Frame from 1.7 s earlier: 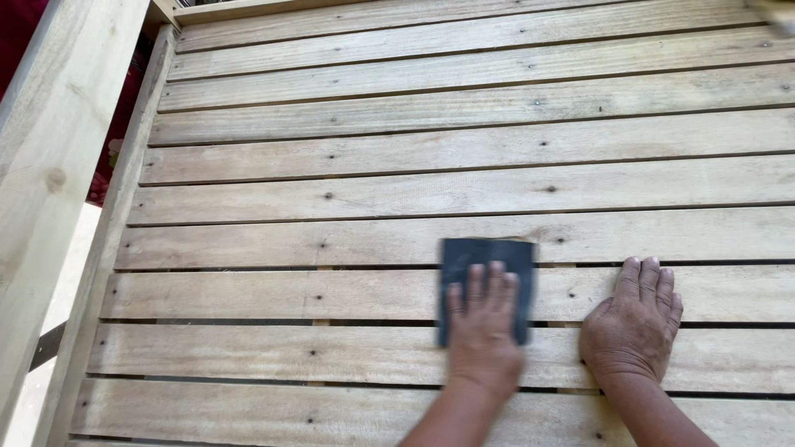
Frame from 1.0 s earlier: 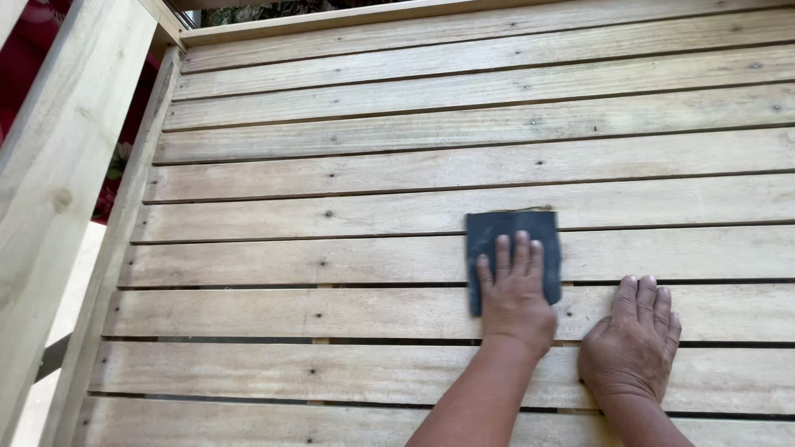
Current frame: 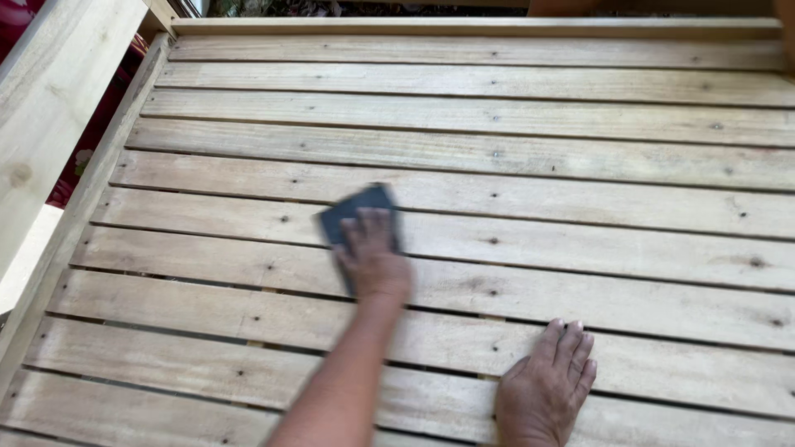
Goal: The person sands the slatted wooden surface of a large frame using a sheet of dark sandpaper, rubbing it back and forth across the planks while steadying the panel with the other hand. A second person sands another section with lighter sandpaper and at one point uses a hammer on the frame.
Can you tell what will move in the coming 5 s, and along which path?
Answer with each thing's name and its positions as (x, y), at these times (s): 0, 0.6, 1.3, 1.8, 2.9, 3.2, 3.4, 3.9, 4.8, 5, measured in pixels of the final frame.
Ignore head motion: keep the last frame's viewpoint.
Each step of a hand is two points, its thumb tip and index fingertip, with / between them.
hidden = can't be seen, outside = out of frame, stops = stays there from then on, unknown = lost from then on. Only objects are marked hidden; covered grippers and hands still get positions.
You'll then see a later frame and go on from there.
dark sandpaper sheet: (361, 236) (450, 271) (573, 302) (505, 311) (465, 293) (381, 283) (438, 299) (442, 275) (437, 261) (438, 301)
left hand: (393, 250)/(382, 200) (482, 288)/(467, 240) (591, 333)/(596, 282) (528, 341)/(533, 279) (500, 320)/(486, 267) (405, 308)/(406, 260) (471, 329)/(454, 273) (459, 312)/(463, 259) (456, 288)/(456, 240) (447, 324)/(463, 268)
right hand: (530, 353)/(565, 320) (599, 339)/(619, 304) (637, 333)/(661, 299) (637, 334)/(663, 298) (639, 335)/(665, 297) (641, 335)/(667, 297) (640, 335)/(668, 297) (639, 330)/(665, 293) stops

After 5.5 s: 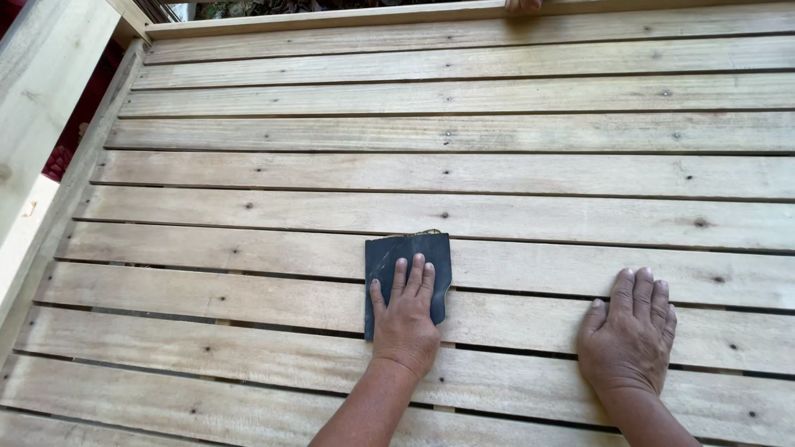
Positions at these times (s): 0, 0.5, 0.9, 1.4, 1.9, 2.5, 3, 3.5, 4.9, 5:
dark sandpaper sheet: (406, 283) (447, 267) (469, 276) (403, 228) (376, 219) (355, 281) (316, 307) (282, 307) (420, 306) (509, 321)
left hand: (417, 310)/(428, 260) (480, 300)/(468, 257) (489, 300)/(489, 248) (433, 244)/(420, 198) (408, 235)/(389, 189) (387, 291)/(372, 247) (344, 325)/(341, 274) (313, 318)/(308, 274) (447, 332)/(438, 278) (518, 362)/(530, 311)
right hand: (598, 300)/(635, 267) (603, 300)/(638, 267) (601, 299)/(637, 265) (593, 298)/(640, 266) (589, 305)/(636, 272) (594, 301)/(636, 268) (618, 336)/(666, 309) (569, 339)/(613, 306) (581, 337)/(613, 303) (590, 339)/(610, 305)

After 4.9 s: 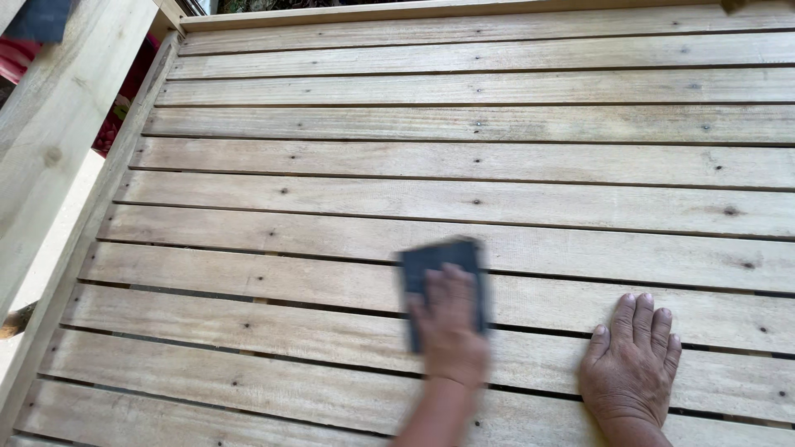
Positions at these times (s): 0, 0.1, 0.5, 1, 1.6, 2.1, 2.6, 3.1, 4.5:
dark sandpaper sheet: (443, 293) (531, 309) (386, 294) (383, 297) (428, 295) (441, 294) (575, 327) (587, 305) (512, 294)
left hand: (470, 318)/(462, 266) (540, 349)/(552, 300) (411, 314)/(404, 264) (420, 324)/(401, 272) (457, 312)/(442, 266) (461, 314)/(465, 265) (584, 359)/(603, 311) (587, 345)/(609, 299) (565, 297)/(534, 257)
right hand: (603, 326)/(635, 293) (611, 328)/(631, 295) (600, 329)/(606, 299) (718, 333)/(733, 296) (740, 343)/(755, 301) (742, 344)/(755, 301) (750, 347)/(763, 305) (751, 349)/(764, 307) outside

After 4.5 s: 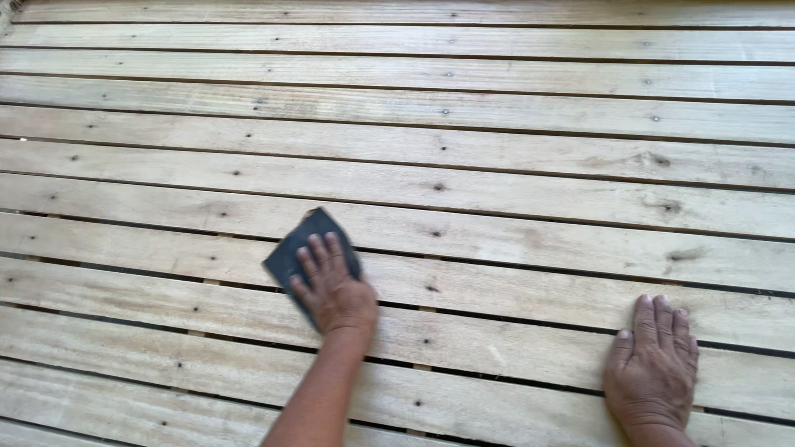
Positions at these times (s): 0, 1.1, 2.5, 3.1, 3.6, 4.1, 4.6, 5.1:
dark sandpaper sheet: (314, 264) (355, 246) (486, 303) (447, 309) (430, 284) (419, 287) (436, 285) (471, 294)
left hand: (368, 270)/(340, 232) (390, 248)/(385, 212) (515, 327)/(510, 279) (481, 340)/(473, 290) (457, 294)/(450, 246) (449, 299)/(436, 251) (473, 294)/(460, 256) (491, 309)/(495, 262)
right hand: (623, 327)/(648, 291) (598, 332)/(629, 295) (617, 329)/(646, 292) (605, 322)/(633, 285) (591, 316)/(616, 281) (704, 327)/(712, 287) (689, 328)/(695, 290) (693, 332)/(702, 291)

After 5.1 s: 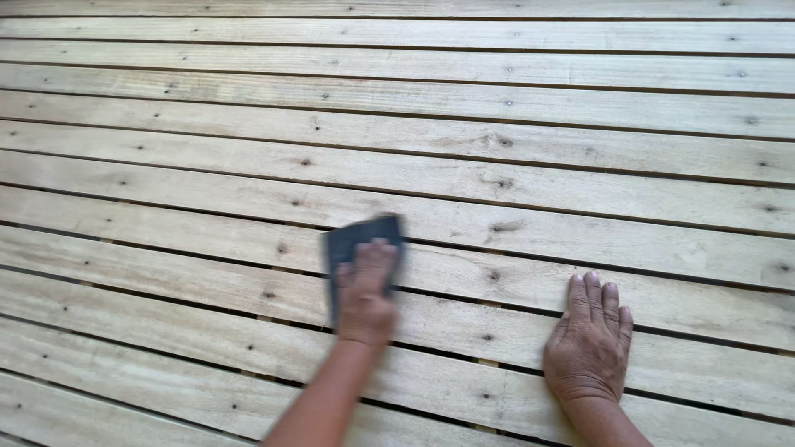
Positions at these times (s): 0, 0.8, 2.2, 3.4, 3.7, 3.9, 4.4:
dark sandpaper sheet: (364, 269) (400, 302) (413, 268) (434, 279) (644, 306) (483, 280) (541, 296)
left hand: (383, 285)/(389, 241) (434, 321)/(425, 269) (435, 294)/(444, 244) (469, 287)/(461, 248) (649, 348)/(672, 300) (512, 296)/(511, 251) (548, 319)/(573, 268)
right hand: (567, 313)/(580, 275) (570, 316)/(585, 275) (575, 319)/(579, 282) (780, 349)/outside (761, 349)/(774, 306) (754, 348)/(765, 306) (751, 350)/(763, 306)

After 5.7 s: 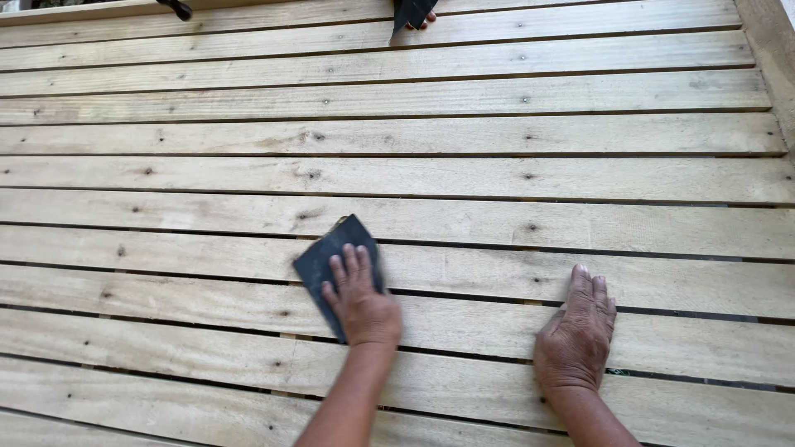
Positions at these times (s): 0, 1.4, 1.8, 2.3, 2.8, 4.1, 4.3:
dark sandpaper sheet: (340, 274) (659, 278) (638, 302) (570, 280) (457, 265) (533, 316) (739, 355)
left hand: (380, 287)/(364, 243) (665, 313)/(682, 264) (677, 326)/(671, 281) (598, 302)/(593, 243) (500, 267)/(484, 223) (561, 338)/(556, 281) outside
right hand: (567, 305)/(583, 266) (742, 343)/(745, 295) (762, 338)/(787, 295) (760, 337)/(782, 295) (757, 334)/(776, 293) outside/(791, 282) outside/(794, 258)

